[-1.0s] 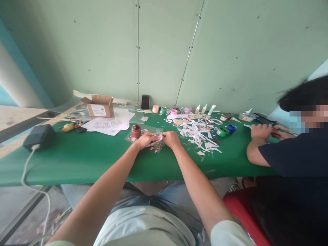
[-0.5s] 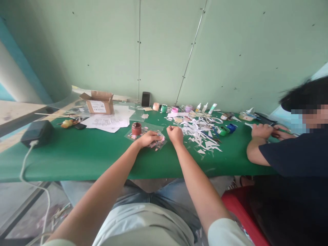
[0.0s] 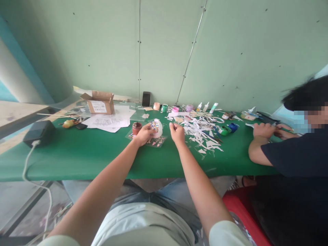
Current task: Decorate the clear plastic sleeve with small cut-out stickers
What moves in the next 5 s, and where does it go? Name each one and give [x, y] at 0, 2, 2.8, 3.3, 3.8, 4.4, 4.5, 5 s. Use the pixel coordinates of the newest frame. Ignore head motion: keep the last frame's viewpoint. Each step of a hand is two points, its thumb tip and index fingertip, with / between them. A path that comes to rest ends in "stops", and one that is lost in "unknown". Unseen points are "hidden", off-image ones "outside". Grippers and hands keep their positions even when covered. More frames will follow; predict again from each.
small craft knife: [173, 126] [164, 130] [164, 129] [165, 129] [165, 128] [165, 126] [169, 125] [168, 126]
right hand: [170, 123]/[170, 131] [160, 133]/[162, 131] [163, 128]/[164, 131] [162, 131]/[165, 131] [161, 132]/[164, 130] [161, 128]/[163, 127] [164, 127]/[167, 125] [164, 125]/[164, 132]

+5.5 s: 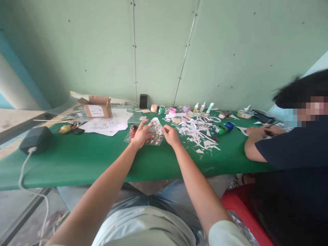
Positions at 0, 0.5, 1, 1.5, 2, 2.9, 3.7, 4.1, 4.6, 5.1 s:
colorful printed sticker sheet: [156, 127] [155, 128] [157, 134] [149, 129] [148, 127] [148, 127] [147, 127] [145, 126] [145, 126] [150, 130]
small craft knife: [165, 130] [167, 130] [167, 131] [166, 136] [165, 136] [166, 138] [165, 138] [160, 139] [163, 134] [200, 116]
left hand: [151, 123]/[151, 121] [151, 126]/[145, 117] [158, 133]/[157, 132] [152, 128]/[151, 127] [152, 127]/[151, 127] [151, 128]/[150, 128] [150, 127]/[150, 127] [148, 126]/[148, 126] [149, 126]/[148, 127] [153, 131]/[151, 131]
right hand: [161, 127]/[164, 133] [161, 128]/[167, 134] [160, 128]/[163, 134] [160, 138]/[165, 139] [160, 140]/[162, 140] [164, 140]/[165, 139] [165, 140]/[165, 140] [157, 140]/[158, 138] [159, 136]/[160, 133] [196, 117]/[194, 119]

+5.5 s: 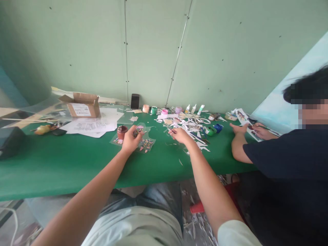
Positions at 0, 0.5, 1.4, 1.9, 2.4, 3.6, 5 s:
colorful printed sticker sheet: [139, 130] [142, 130] [145, 133] [146, 134] [150, 139] [142, 130] [142, 133]
small craft knife: [173, 132] [149, 134] [151, 132] [152, 132] hidden [155, 134] [152, 137]
left hand: [144, 132]/[140, 133] [145, 130]/[147, 133] [147, 132]/[150, 133] [148, 133]/[150, 134] [150, 138]/[152, 140] [142, 127]/[143, 127] [148, 134]/[150, 136]
right hand: [173, 130]/[176, 128] [147, 134]/[148, 136] [151, 132]/[151, 135] [151, 133]/[150, 135] [147, 138]/[150, 135] [147, 132]/[152, 139] [147, 138]/[150, 135]

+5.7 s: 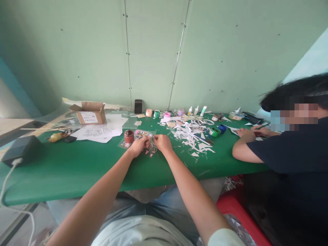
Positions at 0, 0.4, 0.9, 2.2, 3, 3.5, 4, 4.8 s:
colorful printed sticker sheet: [147, 137] [146, 137] [147, 138] [130, 133] [128, 132] [124, 134] [126, 133] [144, 135]
small craft knife: [156, 139] hidden hidden hidden hidden hidden hidden [190, 133]
left hand: [152, 136]/[154, 137] [153, 137]/[154, 138] [153, 137]/[155, 139] [139, 125]/[139, 134] [134, 126]/[133, 134] [129, 127]/[129, 135] [132, 126]/[131, 135] [153, 139]/[153, 144]
right hand: [151, 141]/[154, 138] [152, 141]/[154, 138] [152, 142]/[154, 139] [163, 146]/[156, 141] [154, 156]/[159, 151] [158, 156]/[161, 156] [173, 147]/[174, 148] [181, 132]/[180, 136]

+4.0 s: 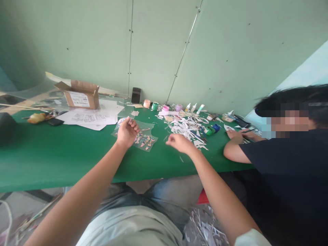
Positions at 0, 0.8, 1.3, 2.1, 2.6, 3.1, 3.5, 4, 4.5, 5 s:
colorful printed sticker sheet: [122, 122] [141, 126] [154, 135] [150, 163] [150, 166] [149, 166] [154, 165] [156, 178] [154, 177] [153, 177]
small craft knife: hidden [189, 128] [168, 136] [167, 157] [164, 153] [162, 157] [171, 152] [175, 162] [166, 160] [163, 160]
left hand: [129, 116]/[128, 124] [150, 131]/[150, 136] [159, 139]/[154, 142] [161, 149]/[155, 157] [161, 148]/[155, 161] [160, 148]/[153, 163] [159, 150]/[153, 167] [165, 156]/[158, 174] [161, 151]/[152, 168] [160, 151]/[151, 169]
right hand: [169, 141]/[170, 142] [179, 127]/[178, 130] [157, 133]/[158, 140] [165, 156]/[159, 161] [163, 158]/[154, 148] [161, 160]/[152, 151] [161, 154]/[163, 168] [166, 162]/[168, 177] [165, 162]/[157, 163] [161, 162]/[153, 162]

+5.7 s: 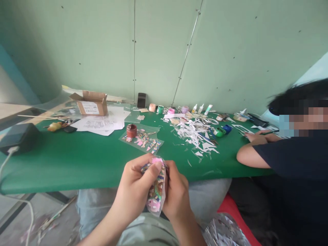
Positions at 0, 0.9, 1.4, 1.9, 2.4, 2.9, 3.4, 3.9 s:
colorful printed sticker sheet: [156, 187] [157, 188] [157, 186] [160, 189] [162, 187] [160, 186] [165, 180] [165, 169]
small craft knife: hidden hidden hidden [168, 159] [180, 157] [183, 159] [186, 157] [181, 153]
left hand: [162, 159]/[153, 179] [162, 164]/[155, 185] [168, 160]/[154, 178] [173, 168]/[159, 183] [177, 167]/[171, 176] [171, 160]/[158, 174] [172, 159]/[162, 170] [167, 155]/[164, 165]
right hand: [158, 171]/[155, 173] [158, 171]/[154, 170] [159, 166]/[154, 169] [163, 162]/[158, 161] [171, 158]/[161, 159] [170, 162]/[163, 166] [173, 158]/[166, 164] [170, 152]/[169, 163]

